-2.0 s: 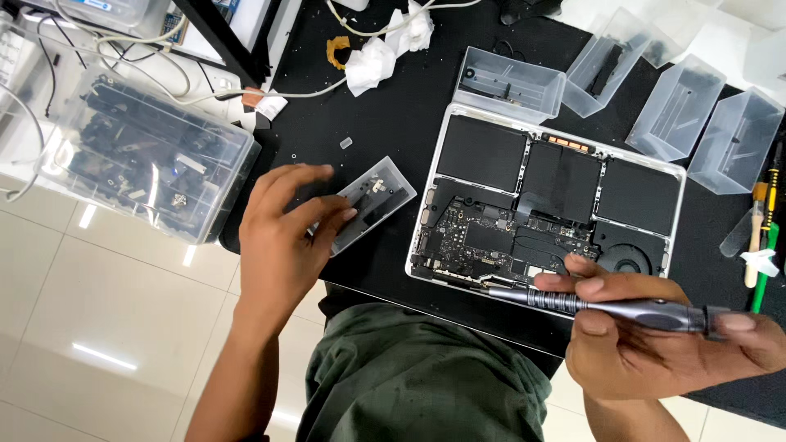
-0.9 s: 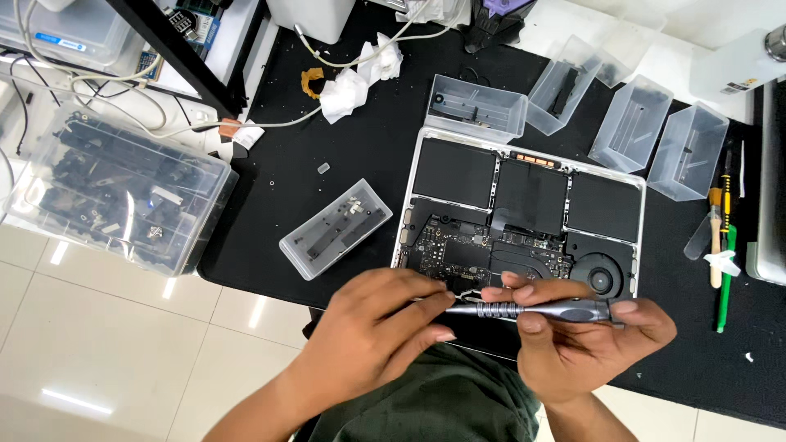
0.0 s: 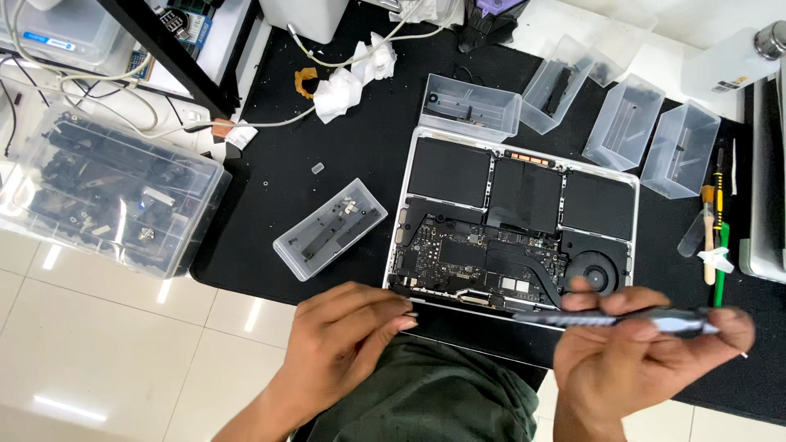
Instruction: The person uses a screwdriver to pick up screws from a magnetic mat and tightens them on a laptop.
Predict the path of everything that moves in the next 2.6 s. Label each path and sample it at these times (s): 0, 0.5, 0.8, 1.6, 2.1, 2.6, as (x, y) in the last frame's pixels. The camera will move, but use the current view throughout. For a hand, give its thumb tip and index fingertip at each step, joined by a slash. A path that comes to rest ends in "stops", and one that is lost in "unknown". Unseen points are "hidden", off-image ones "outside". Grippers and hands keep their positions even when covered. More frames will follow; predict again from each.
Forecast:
gray precision screwdriver: (626, 320) (528, 329) (515, 347) (474, 354) (464, 345) (555, 297)
left hand: (409, 317)/(406, 316) (434, 338)/(427, 327) (432, 346)/(426, 335) (429, 343)/(421, 330) (424, 315)/(398, 321) (464, 325)/(466, 274)
right hand: (653, 316)/(715, 313) (549, 322)/(603, 327) (532, 340)/(593, 352) (484, 355)/(492, 348) (462, 356)/(470, 342) (529, 306)/(541, 300)

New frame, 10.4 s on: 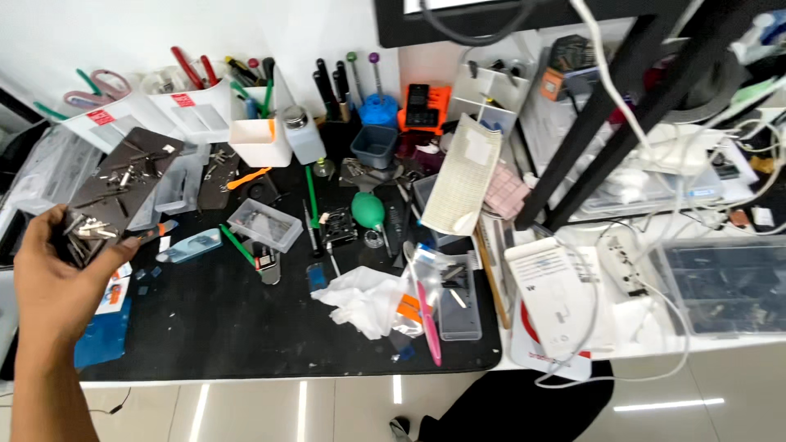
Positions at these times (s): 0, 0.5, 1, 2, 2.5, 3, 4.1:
gray magnetic mat with bits and screws: (118, 194) (479, 296) outside outside outside outside outside
left hand: (134, 236)/(80, 215) (446, 376)/(412, 271) outside outside outside outside outside

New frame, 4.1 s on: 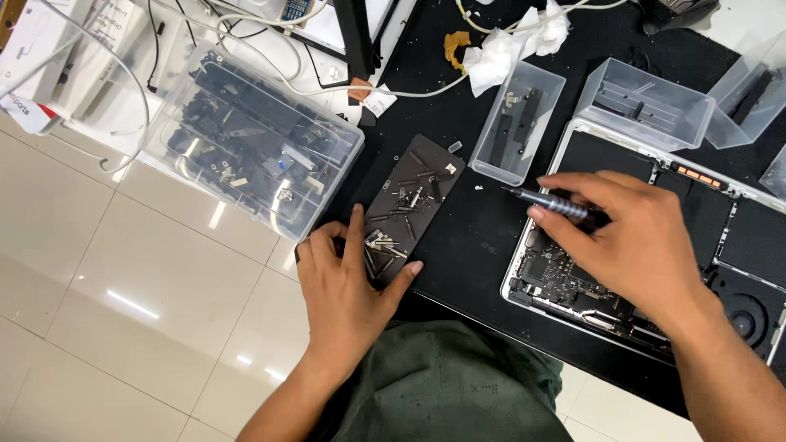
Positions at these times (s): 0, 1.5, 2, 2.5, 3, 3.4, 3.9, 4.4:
gray precision screwdriver: (567, 210) (543, 263) (555, 246) (686, 121) (700, 81) (749, 79) (743, 135) (737, 206)
gray magnetic mat with bits and screws: (405, 209) (420, 200) stops
small black flex cable: hidden hidden hidden (626, 165) (652, 109) (643, 103) stops
left hand: (415, 263)/(357, 210) (486, 279)/(486, 259) (475, 291)/(474, 270) (430, 257)/(427, 233) (399, 183)/(399, 165) (431, 191)/(438, 164) (437, 199)/(448, 171) (470, 217)/(475, 195)
right hand: (533, 216)/(536, 183) (529, 277)/(526, 257) (533, 267)/(532, 263) (632, 179)/(634, 170) (659, 116)/(666, 112) (717, 136)/(716, 127) unknown

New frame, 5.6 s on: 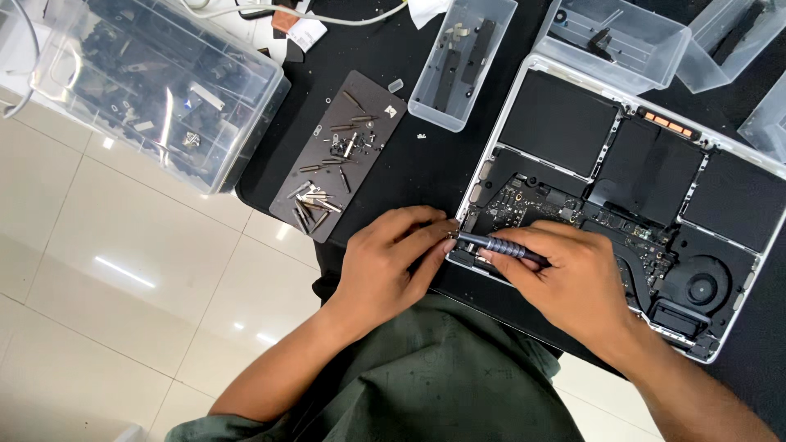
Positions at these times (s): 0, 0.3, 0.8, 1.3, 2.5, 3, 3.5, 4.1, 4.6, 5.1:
gray precision screwdriver: (506, 249) (557, 238) (590, 229) (594, 231) (595, 212) (547, 210) (476, 218) (547, 193) (521, 196) (523, 194)
gray magnetic mat with bits and screws: (338, 156) (338, 156) (338, 156) (338, 156) (360, 146) (404, 193) (411, 193) stops
dark screwdriver bit: (451, 235) (521, 218) (556, 197) (560, 200) (518, 165) (472, 204) (474, 201) (477, 198) (464, 198) (455, 199)
left hand: (448, 239)/(454, 225) (461, 261)/(463, 239) (475, 291)/(478, 237) (476, 292)/(482, 243) (379, 189)/(322, 129) (402, 227)/(371, 168) (392, 238)/(371, 187) (433, 259)/(421, 228) stops
right hand: (486, 252)/(490, 241) (515, 253)/(520, 227) (560, 238)/(560, 219) (565, 241)/(564, 217) (602, 228)/(592, 190) (528, 216)/(536, 190) (479, 233)/(463, 201) (534, 200)/(560, 151) (509, 204)/(533, 156) (509, 203)/(533, 153)

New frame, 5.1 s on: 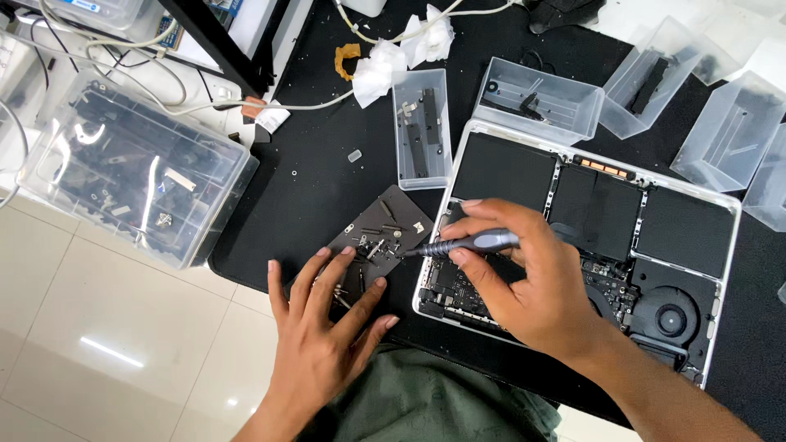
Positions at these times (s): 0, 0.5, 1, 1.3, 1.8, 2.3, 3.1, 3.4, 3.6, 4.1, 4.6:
gray precision screwdriver: (467, 244) (479, 250) (632, 252) (608, 245) (625, 238) (627, 239) (589, 326) (524, 337) (548, 329) (548, 307) (498, 274)
dark screwdriver bit: (405, 254) (398, 299) (355, 279) (386, 226) hidden hidden hidden hidden hidden hidden hidden
silver screwdriver bit: hidden hidden hidden hidden hidden hidden (326, 305) (397, 284) (388, 281) (400, 272) (383, 272)
left hand: (394, 315)/(383, 284) (402, 302)/(396, 292) (342, 282)/(347, 281) (368, 216)/(377, 215) (323, 269)/(332, 263) (336, 302)/(326, 304) (301, 297)/(302, 286) (383, 290)/(375, 278) (373, 281)/(366, 267) (384, 283)/(378, 273) (382, 284)/(369, 276)
right hand: (457, 254)/(469, 207) (474, 255)/(492, 191) (609, 228)/(659, 181) (571, 240)/(594, 186) (593, 232)/(613, 175) (594, 233)/(617, 175) (617, 359)/(684, 305) (571, 380)/(573, 356) (617, 368)/(619, 370) (619, 316)/(549, 294) (524, 279)/(540, 261)

